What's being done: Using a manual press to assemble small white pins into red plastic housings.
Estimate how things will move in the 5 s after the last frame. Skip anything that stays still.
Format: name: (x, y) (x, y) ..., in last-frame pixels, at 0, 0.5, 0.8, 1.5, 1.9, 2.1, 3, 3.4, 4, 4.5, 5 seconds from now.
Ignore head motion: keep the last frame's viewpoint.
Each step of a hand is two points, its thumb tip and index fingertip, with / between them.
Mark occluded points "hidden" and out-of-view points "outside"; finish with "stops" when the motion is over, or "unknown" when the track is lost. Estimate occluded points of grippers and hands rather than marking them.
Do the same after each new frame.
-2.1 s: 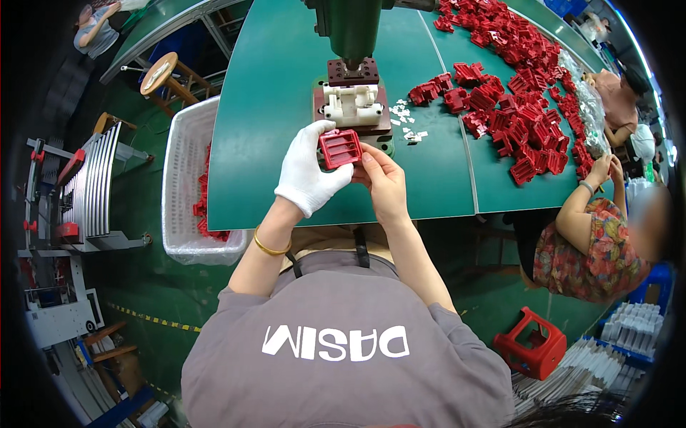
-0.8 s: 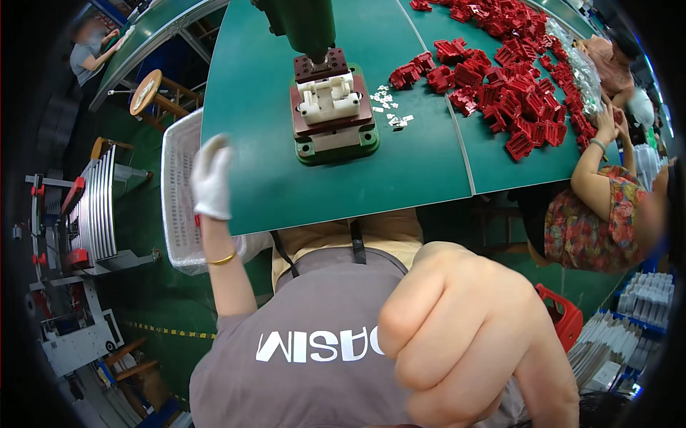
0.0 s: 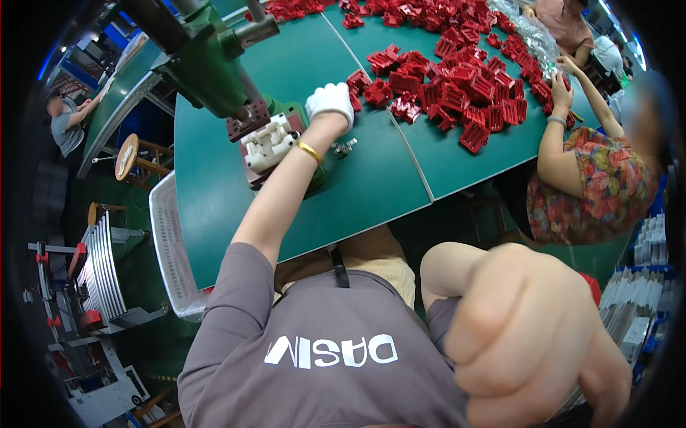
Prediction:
red plastic housing: (353, 104) (335, 170) (276, 175) (261, 190) (267, 189) (270, 186) (263, 141) (259, 145) stops
press lever with cloth-wrapped handle: (255, 9) (255, 9) (255, 9) (255, 9) (255, 9) (255, 9) (255, 9) (255, 9) (224, 56) (191, 133) (199, 120)
left hand: (346, 103)/(339, 94) (336, 171)/(333, 157) (291, 186)/(285, 173) (270, 209)/(247, 168) (282, 210)/(259, 172) (284, 205)/(261, 169) (273, 146)/(258, 129) (273, 159)/(253, 129) (260, 214)/(240, 188) (275, 214)/(261, 189) (263, 212)/(245, 187)
right hand: (524, 408)/outside (504, 421)/outside (293, 199)/(305, 158) (286, 199)/(277, 161) (297, 199)/(279, 161) (300, 192)/(281, 157) (324, 159)/(315, 152) outside unknown

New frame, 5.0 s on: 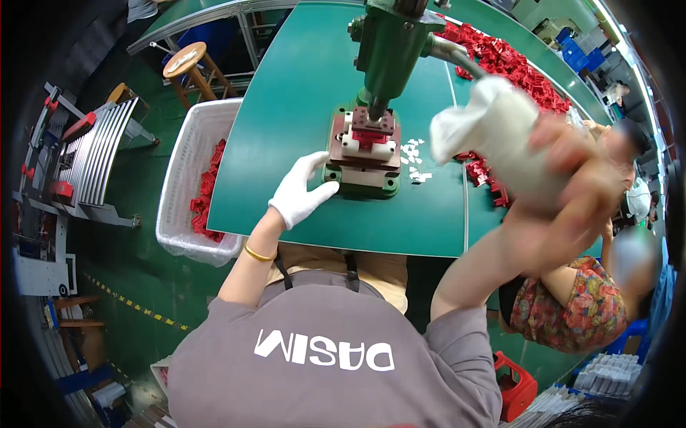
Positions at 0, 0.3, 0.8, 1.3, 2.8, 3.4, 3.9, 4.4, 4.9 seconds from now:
red plastic housing: (369, 137) (369, 137) (372, 132) (357, 133) (289, 135) hidden hidden hidden hidden
red plastic housing: (459, 146) (459, 146) (459, 146) (459, 146) (459, 146) (459, 148) (432, 167) (395, 180) (380, 160)
press lever with cloth-wrapped handle: (504, 134) (474, 74) (450, 39) stops
left hand: (334, 187)/(324, 156) (337, 176)/(325, 144) (379, 148)/(375, 122) (361, 147)/(351, 114) (286, 145)/(285, 122) (238, 154)/(222, 142) (383, 200)/(381, 160) (393, 199)/(385, 162) (374, 176)/(369, 143)

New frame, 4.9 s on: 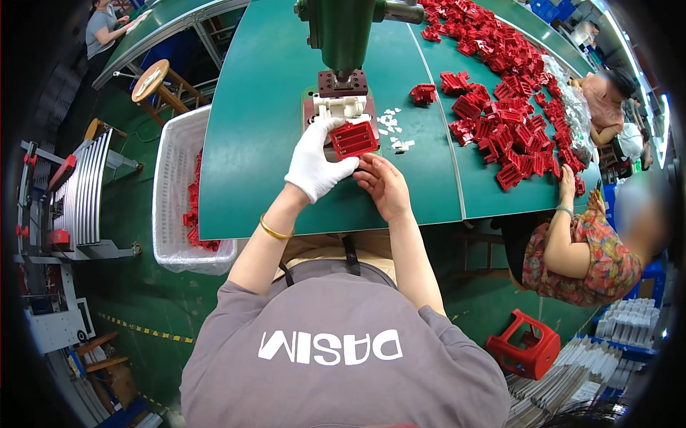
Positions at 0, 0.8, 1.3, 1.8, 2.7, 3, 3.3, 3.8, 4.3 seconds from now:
red plastic housing: (354, 139) (342, 105) (338, 111) (338, 111) (338, 111) (338, 111) (338, 111) (338, 100) (332, 145)
press lever with cloth-wrapped handle: outside outside outside outside (486, 85) outside outside outside outside
left hand: (354, 157)/(342, 122) (341, 120)/(337, 96) (322, 147)/(304, 101) (314, 199)/(304, 165) (315, 189)/(304, 156) (317, 178)/(304, 142) (330, 141)/(317, 102) (346, 111)/(341, 84) (339, 161)/(320, 122)
right hand: (377, 161)/(365, 153) (382, 166)/(371, 159) outside unknown

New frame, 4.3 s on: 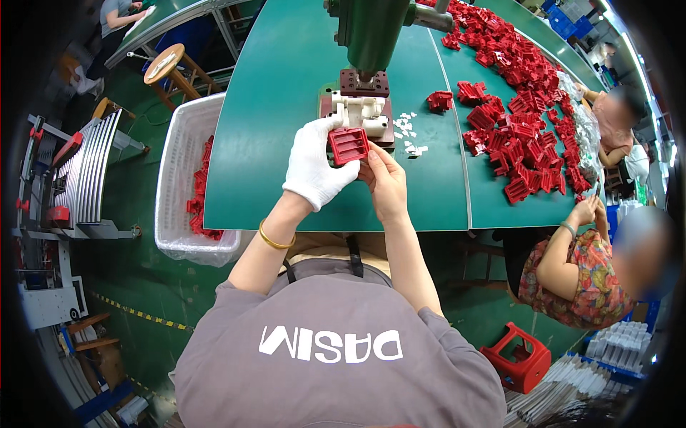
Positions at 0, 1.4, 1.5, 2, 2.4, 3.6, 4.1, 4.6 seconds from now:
red plastic housing: (439, 102) (441, 98) (443, 102) (384, 149) (360, 127) (358, 112) stops
press lever with cloth-wrapped handle: (443, 5) (443, 5) (443, 5) (443, 5) (443, 5) outside (440, 151) outside
left hand: (352, 161)/(336, 121) (191, 161)/(176, 158) (212, 158)/(198, 149) (377, 175)/(372, 125) (360, 144)/(351, 108) (346, 144)/(332, 107) (338, 170)/(326, 136) (345, 134)/(328, 104)
right hand: (372, 150)/(360, 139) (430, 96)/(453, 87) (434, 98)/(452, 93) (387, 169)/(393, 127) (380, 158)/(388, 123) unknown

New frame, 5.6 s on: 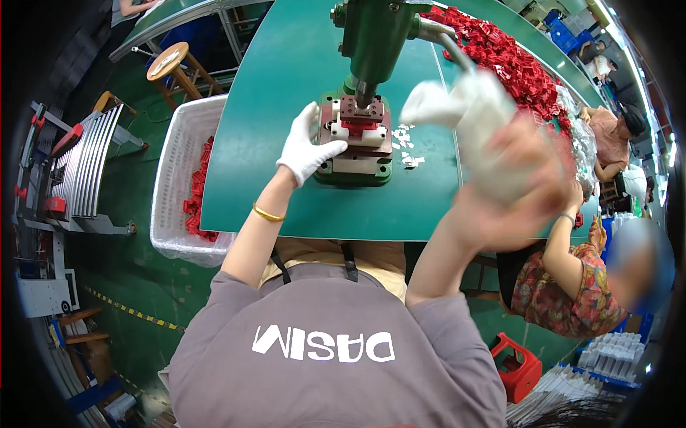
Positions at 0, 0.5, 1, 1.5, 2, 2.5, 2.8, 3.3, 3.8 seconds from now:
red plastic housing: (360, 126) (360, 126) (367, 121) (345, 125) (347, 170) (339, 192) (271, 185) (180, 197) hidden
press lever with cloth-wrapped handle: (482, 128) (478, 67) (469, 22) stops
left hand: (349, 147)/(322, 106) (345, 137)/(325, 97) (370, 133)/(370, 110) (348, 142)/(335, 105) (346, 191)/(338, 146) (341, 222)/(336, 166) (270, 208)/(267, 167) (169, 204)/(172, 199) (173, 172)/(177, 173)

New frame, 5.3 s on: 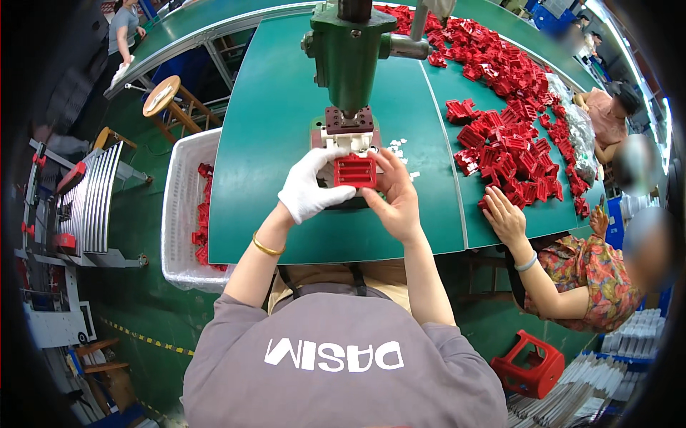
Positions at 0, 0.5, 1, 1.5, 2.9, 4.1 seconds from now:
red plastic housing: (355, 172) (349, 143) (356, 146) (349, 145) (353, 150) (352, 141)
press lever with cloth-wrapped handle: (434, 11) (434, 11) (434, 11) outside (475, 154) outside
left hand: (351, 189)/(343, 153) (347, 156)/(340, 129) (349, 157)/(337, 139) (344, 170)/(327, 131) (341, 149)/(348, 127) (347, 156)/(341, 125)
right hand: (364, 189)/(379, 154) (383, 191)/(389, 176) (406, 176)/(407, 165) unknown

